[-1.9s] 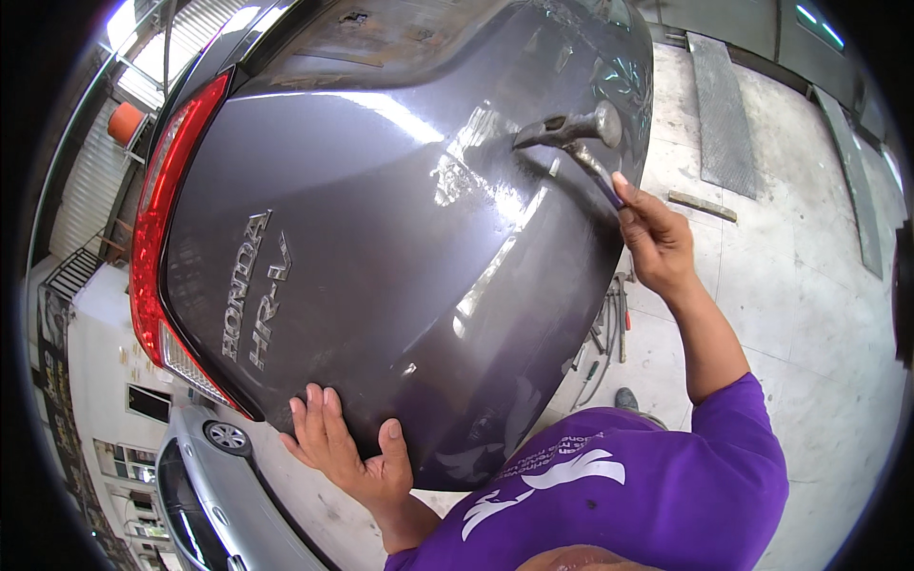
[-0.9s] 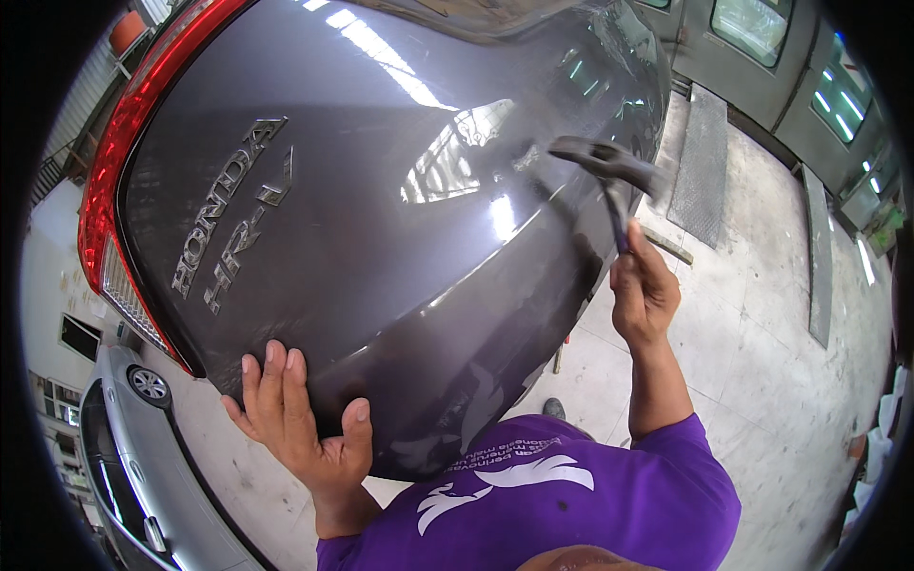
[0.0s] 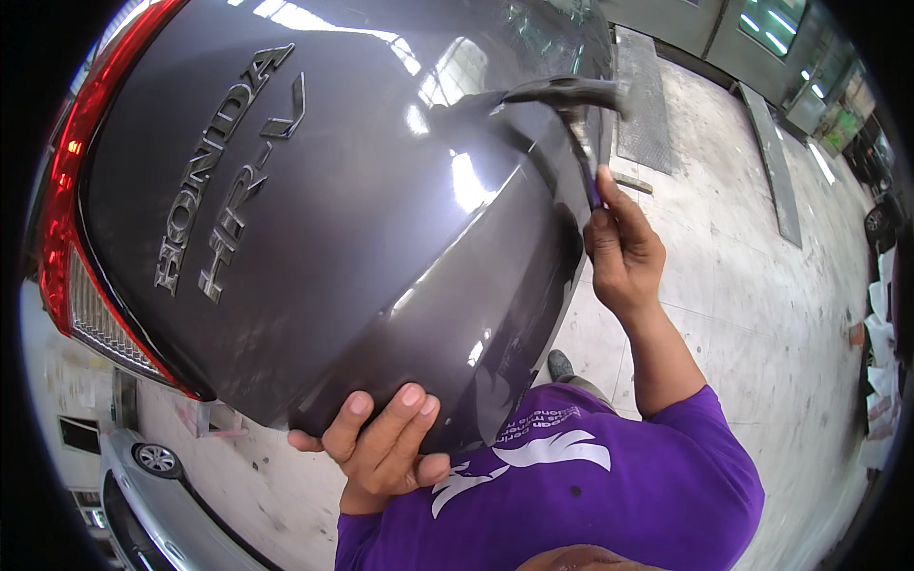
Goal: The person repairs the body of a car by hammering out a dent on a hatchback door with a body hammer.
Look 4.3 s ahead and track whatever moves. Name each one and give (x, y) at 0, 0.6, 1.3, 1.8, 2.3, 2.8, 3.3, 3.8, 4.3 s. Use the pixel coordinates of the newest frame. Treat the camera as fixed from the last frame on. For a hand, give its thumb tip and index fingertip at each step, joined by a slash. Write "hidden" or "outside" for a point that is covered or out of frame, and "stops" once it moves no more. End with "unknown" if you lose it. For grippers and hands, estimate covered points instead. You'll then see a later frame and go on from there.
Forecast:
body hammer: (577, 128) (589, 121) (574, 105) (571, 102) (576, 110) (591, 105) (584, 110) (641, 232) (674, 353)
gray Honda hatchback door: (364, 186) (335, 188) (378, 165) (376, 168) (373, 171) (377, 171) (367, 168) (414, 143) (481, 117)
left hand: (447, 463)/(429, 404) (446, 434)/(439, 392) (427, 426)/(426, 386) (420, 424)/(421, 387) (416, 425)/(418, 386) (418, 421)/(420, 383) (420, 419)/(421, 383) (447, 421)/(404, 381) (477, 227)/(428, 116)
right hand: (611, 219)/(614, 174) (606, 220)/(609, 174) (599, 201)/(601, 160) (594, 194)/(595, 151) (587, 203)/(585, 162) (588, 199)/(586, 158) (590, 201)/(587, 163) (651, 257)/(632, 272) (655, 339)/(661, 350)

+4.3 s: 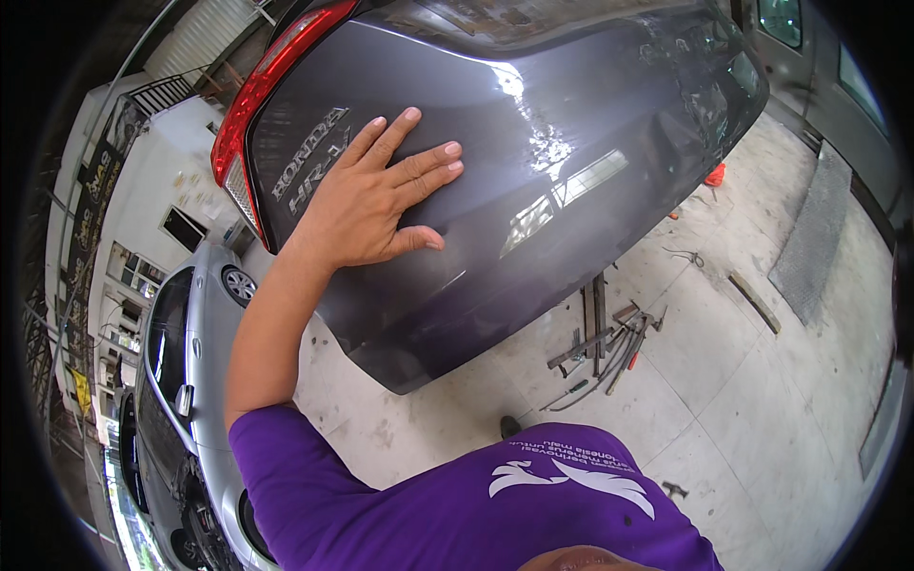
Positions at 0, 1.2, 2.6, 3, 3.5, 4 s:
body hammer: (673, 494) (673, 389) (607, 180) (638, 168) (630, 167) (609, 155)
right hand: (669, 469)/(664, 482) (662, 414)/(658, 429) (615, 241)/(614, 206) (629, 232)/(632, 198) (632, 221)/(633, 190) (626, 215)/(627, 179)

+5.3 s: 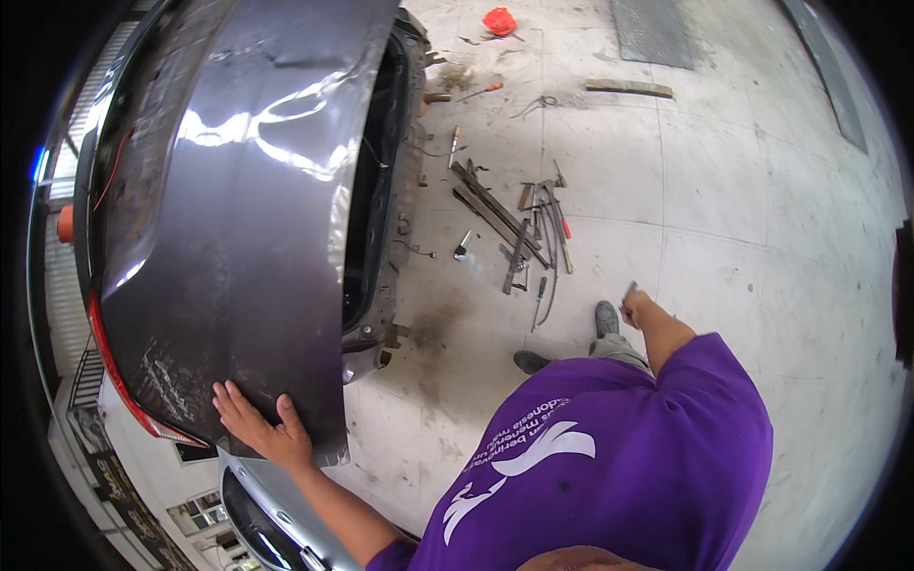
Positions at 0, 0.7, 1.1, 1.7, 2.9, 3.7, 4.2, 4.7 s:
gray Honda hatchback door: (236, 214) (261, 53) (261, 53) hidden hidden hidden hidden hidden
left hand: (280, 390)/(225, 379) (504, 322)/(497, 311) (553, 267)/(544, 262) (738, 149)/(727, 140) (863, 136)/(855, 129) unknown
right hand: (626, 297)/(622, 299) (678, 352)/(678, 353) (708, 411)/(711, 412) (714, 443)/(715, 442) (870, 310)/(865, 316) unknown

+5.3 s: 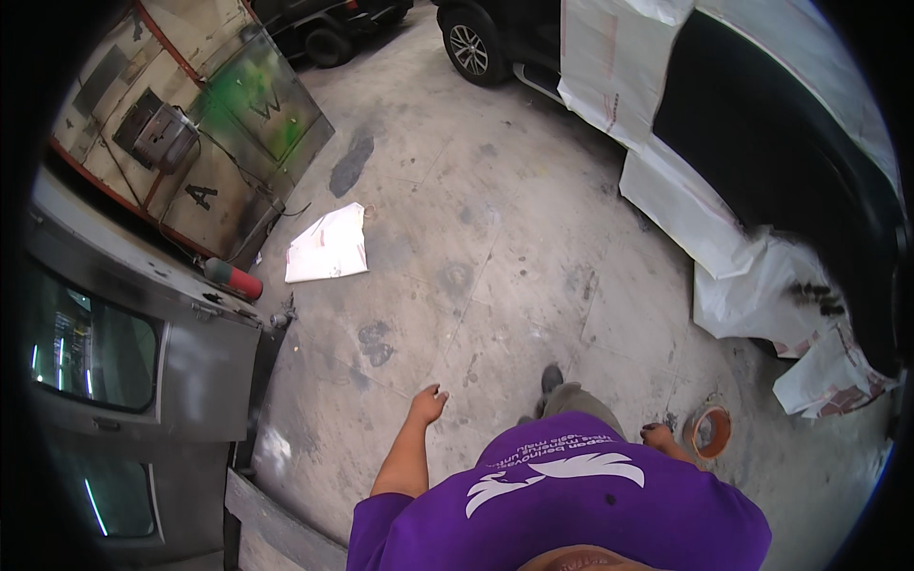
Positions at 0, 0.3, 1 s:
left hand: (447, 396)/(437, 388) (435, 344)/(426, 343) (407, 239)/(401, 246)
right hand: (639, 435)/(638, 432) (632, 377)/(633, 376) (537, 168)/(541, 173)

